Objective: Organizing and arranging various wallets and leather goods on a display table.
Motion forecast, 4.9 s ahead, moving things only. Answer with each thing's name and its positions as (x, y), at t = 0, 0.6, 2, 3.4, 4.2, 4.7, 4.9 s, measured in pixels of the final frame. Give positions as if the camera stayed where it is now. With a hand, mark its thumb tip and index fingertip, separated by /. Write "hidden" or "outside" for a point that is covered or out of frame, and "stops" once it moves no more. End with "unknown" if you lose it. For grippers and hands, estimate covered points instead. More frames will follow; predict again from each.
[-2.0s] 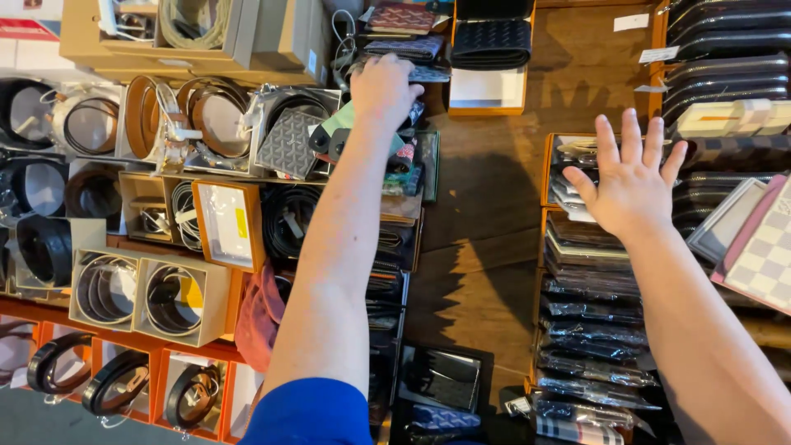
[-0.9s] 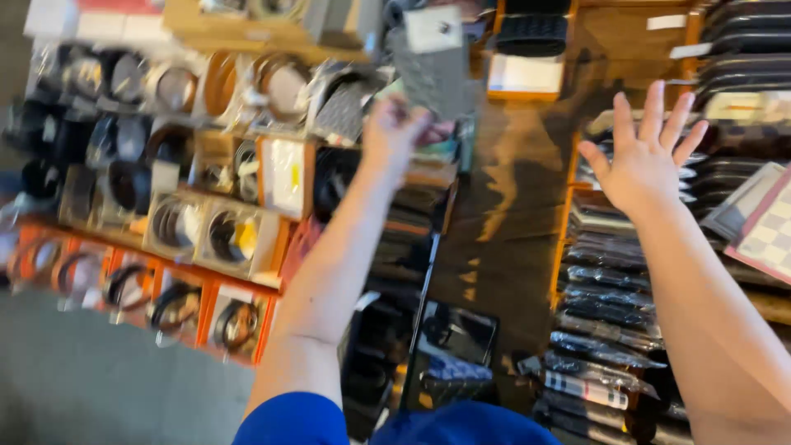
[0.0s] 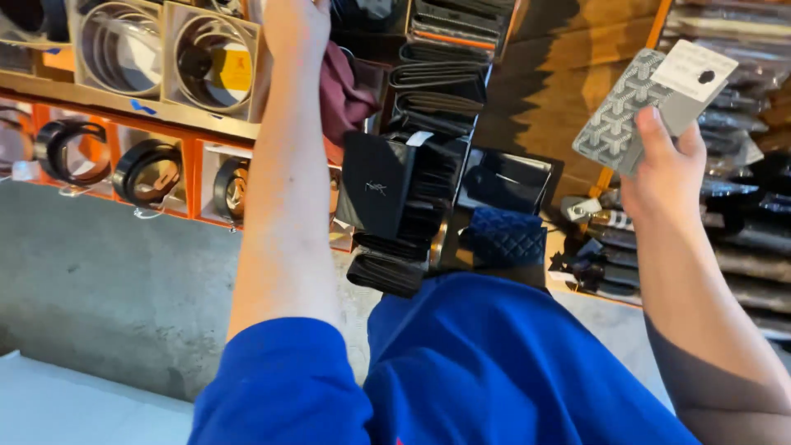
grey patterned card holder with white tag: (645, 111) (637, 153) (509, 159) (541, 157) (542, 144) (542, 136) (542, 132)
blue patterned card holder with white tag: (504, 219) (504, 219) hidden (486, 234) (503, 210) (512, 196) (512, 194)
black folded wallet: (504, 183) (540, 184) (523, 198) (529, 172) (524, 170) (533, 168) (532, 165)
left hand: (333, 16)/(324, 4) (530, 181)/(529, 172) (518, 193)/(524, 185) (514, 162)/(534, 144) (503, 157)/(535, 128) (502, 165)/(548, 138) (500, 161)/(532, 138)
right hand: (651, 116)/(655, 99) (638, 173)/(654, 143) (535, 161)/(523, 146) (514, 223)/(507, 187) (486, 250)/(479, 220) (490, 229)/(480, 207) (494, 223)/(490, 204)

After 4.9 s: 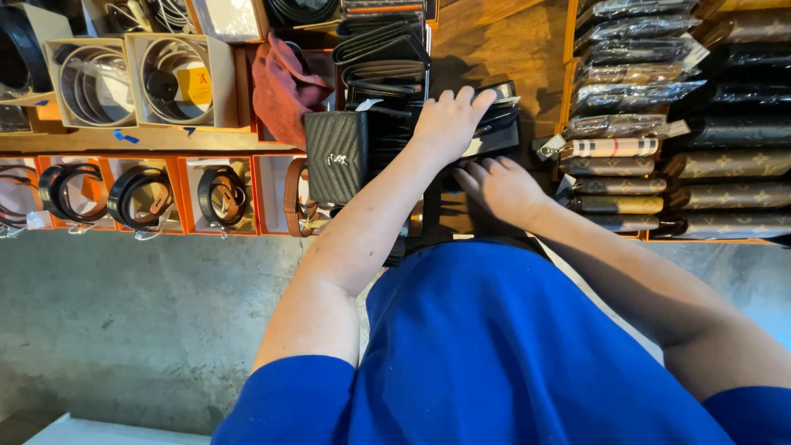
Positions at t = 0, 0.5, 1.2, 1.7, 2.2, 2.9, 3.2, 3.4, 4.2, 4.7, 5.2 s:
black quilted card holder with gold logo: hidden hidden hidden (480, 128) (480, 125) (565, 16) outside outside outside outside outside
blue patterned card holder with white tag: (491, 159) (490, 153) (490, 145) (498, 158) (493, 161) (502, 128) (518, 129) stops
black folded wallet: (497, 124) (490, 105) (506, 99) stops
left hand: (465, 127)/(487, 97) (463, 113)/(482, 90) (466, 143)/(470, 117) (475, 161)/(470, 140) (466, 159)/(466, 150) (496, 93)/(487, 74) (587, 0)/outside outside outside outside outside
right hand: (472, 184)/(464, 166) (485, 138)/(481, 134) (493, 140)/(497, 124) (505, 136)/(495, 120) (506, 136)/(502, 113) (582, 41)/(602, 2) outside outside outside outside outside

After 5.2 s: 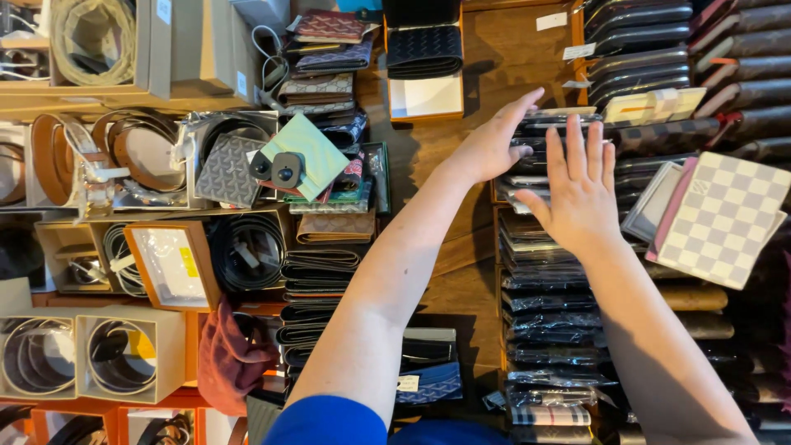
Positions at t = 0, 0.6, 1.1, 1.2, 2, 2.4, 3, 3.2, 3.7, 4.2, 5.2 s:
brown monogram card holder: hidden hidden hidden hidden hidden hidden hidden (260, 7) (425, 339) (397, 379) (411, 302)
beige patterned card holder: hidden hidden hidden hidden hidden hidden hidden hidden (411, 239) (389, 307) (439, 345)
dark red patterned card holder: (330, 26) (330, 26) (330, 26) (331, 30) (336, 66) (325, 49) (361, 115) (377, 144) (433, 247) (440, 382) (419, 392)
left hand: (531, 150)/(545, 93) (541, 137)/(542, 108) (410, 69)/(423, 35) (367, 87)/(366, 15) (326, 109)/(323, 56) (315, 69)/(312, 48) (291, 38)/(288, 15) (261, 36)/outside (398, 330)/(398, 298) (389, 385)/(372, 372) (401, 368)/(396, 332)
right hand: (519, 188)/(552, 131) (500, 193)/(544, 135) (508, 177)/(566, 119) (507, 175)/(564, 115) (503, 174)/(556, 111) (500, 178)/(555, 116) (500, 174)/(555, 113) (513, 181)/(568, 120) (460, 316)/(454, 313) (454, 400)/(460, 373) (519, 310)/(550, 282)

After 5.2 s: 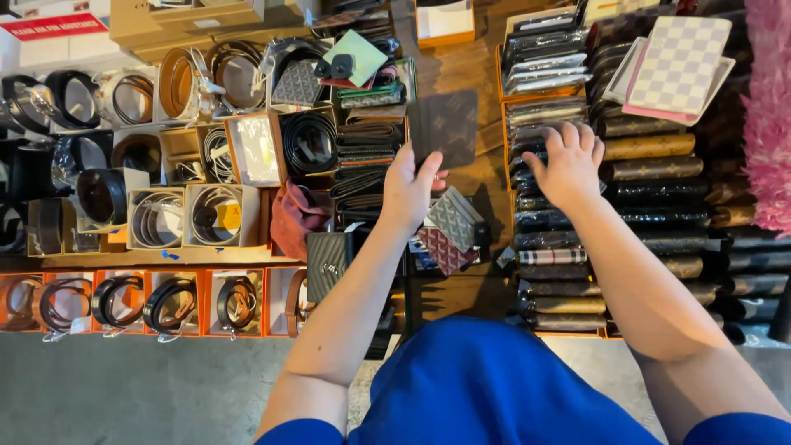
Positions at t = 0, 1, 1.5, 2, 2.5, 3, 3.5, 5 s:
blue patterned card holder with white tag: (424, 257) (424, 257) (424, 257) (424, 257) (424, 257) (424, 257) (424, 257) (411, 211)
brown monogram card holder: (444, 129) (556, 90) (558, 94) (554, 98) hidden hidden hidden hidden
beige patterned card holder: (456, 219) (456, 219) (456, 219) (456, 219) (449, 224) (466, 213) (405, 215) (367, 241)
dark red patterned card holder: (445, 250) (445, 250) (445, 250) (445, 250) (445, 250) (445, 250) (463, 267) (375, 246)
left hand: (439, 155)/(434, 145) (539, 92)/(536, 75) (542, 113)/(543, 104) (534, 115)/(535, 109) (437, 227)/(434, 195) (445, 236)/(434, 210) (386, 233)/(379, 213) (365, 236)/(368, 210)
right hand: (523, 158)/(544, 134) (543, 142)/(557, 109) (554, 131)/(564, 84) (533, 135)/(552, 96) (459, 236)/(456, 182) (467, 216)/(473, 201) (468, 273)/(488, 234) (422, 221)/(427, 215)

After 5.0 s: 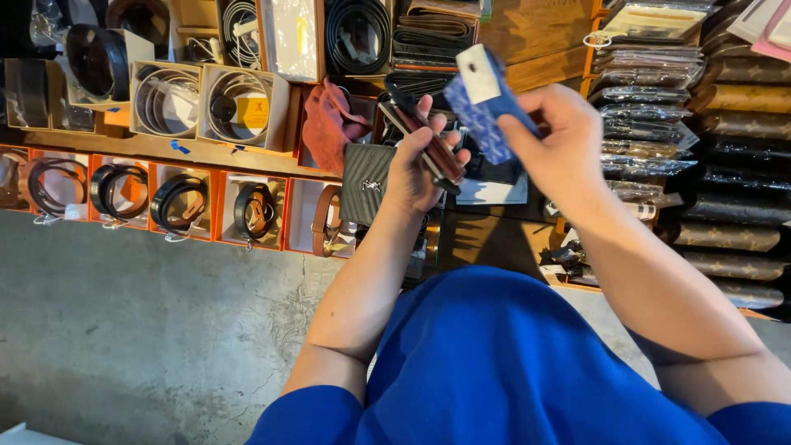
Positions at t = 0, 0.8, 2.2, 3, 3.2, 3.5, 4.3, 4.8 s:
blue patterned card holder with white tag: (487, 106) (424, 138) (417, 142) hidden hidden hidden hidden hidden
black folded wallet: hidden (499, 156) (437, 126) hidden hidden hidden hidden hidden
beige patterned card holder: (412, 142) (398, 156) (389, 149) (499, 146) (515, 158) (490, 180) (488, 179) hidden
dark red patterned card holder: (426, 146) (418, 162) (416, 160) (535, 135) (544, 148) hidden hidden hidden
left hand: (426, 129)/(427, 102) (418, 150)/(418, 124) (397, 156)/(429, 130) (510, 154)/(460, 121) (525, 217)/(497, 171) (493, 230)/(503, 203) (491, 220)/(504, 216) (502, 177)/(514, 159)
right hand: (497, 122)/(506, 114) (515, 153)/(522, 142) (514, 148)/(523, 136) (503, 185)/(538, 131) (521, 180)/(549, 135) (520, 185)/(519, 148) (507, 186)/(513, 139) (508, 174)/(511, 118)

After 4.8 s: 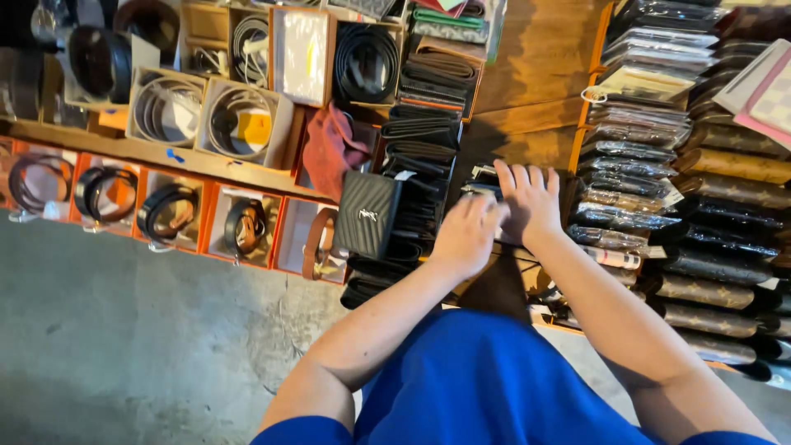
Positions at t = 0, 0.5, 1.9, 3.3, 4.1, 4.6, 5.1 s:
pinkish red patterned card holder with white tag: hidden outside (514, 19) (533, 228) (504, 235) (518, 232) (529, 235)
mint green card holder: hidden outside (477, 34) (689, 230) (548, 269) (503, 253) (517, 256)
left hand: (493, 216)/(504, 200) (496, 185)/(510, 152) (520, 174)/(509, 131) (513, 243)/(512, 227) (475, 224)/(495, 208) (470, 257)/(504, 211) (494, 243)/(519, 211)
right hand: (497, 212)/(502, 160) (533, 190)/(529, 149) (534, 29)/(531, 26) (694, 269)/(731, 252) (576, 285)/(593, 272) (518, 262)/(528, 261) (541, 209)/(555, 184)

